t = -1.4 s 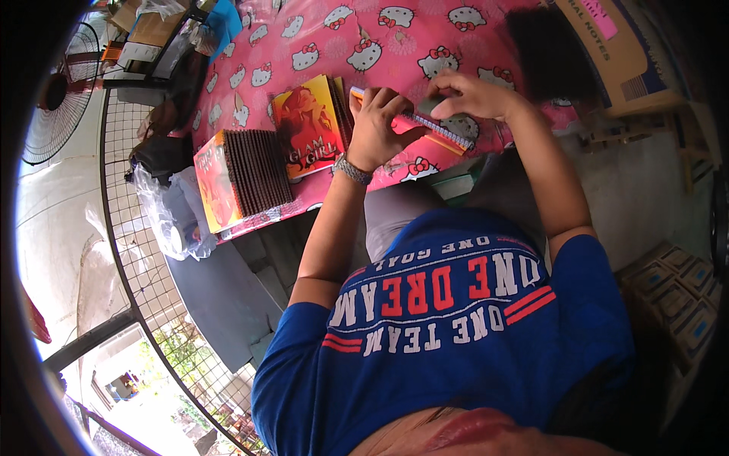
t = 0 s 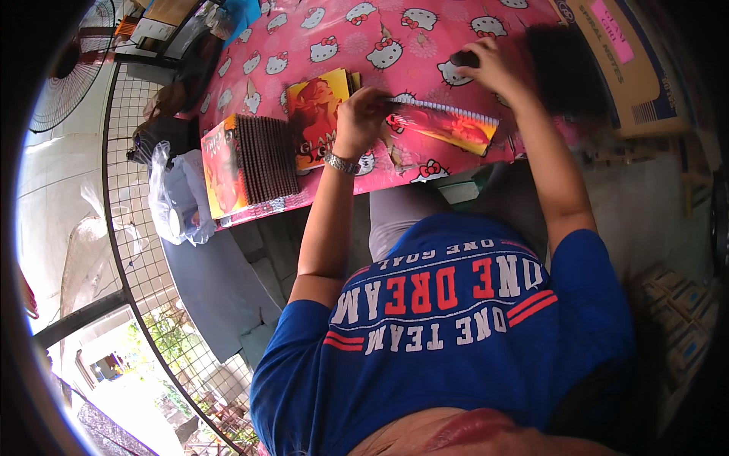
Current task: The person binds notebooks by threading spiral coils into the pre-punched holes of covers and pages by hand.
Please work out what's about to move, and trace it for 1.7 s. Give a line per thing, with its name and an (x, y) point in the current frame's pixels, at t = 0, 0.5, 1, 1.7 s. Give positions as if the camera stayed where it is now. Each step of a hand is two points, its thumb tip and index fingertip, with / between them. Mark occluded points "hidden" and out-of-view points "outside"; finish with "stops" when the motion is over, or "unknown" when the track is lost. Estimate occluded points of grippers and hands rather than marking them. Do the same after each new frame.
yellow and red spiral notebook: (442, 124) (416, 86) (416, 82) (313, 120)
blue-handled pliers: hidden (497, 131) (410, 151) (518, 116)
left hand: (389, 111)/(385, 97) (375, 108)/(373, 104) (376, 116)/(376, 105) (335, 94)/(326, 76)
right hand: (454, 74)/(462, 53) (493, 136)/(494, 112) (400, 146)/(395, 128) (528, 110)/(528, 90)

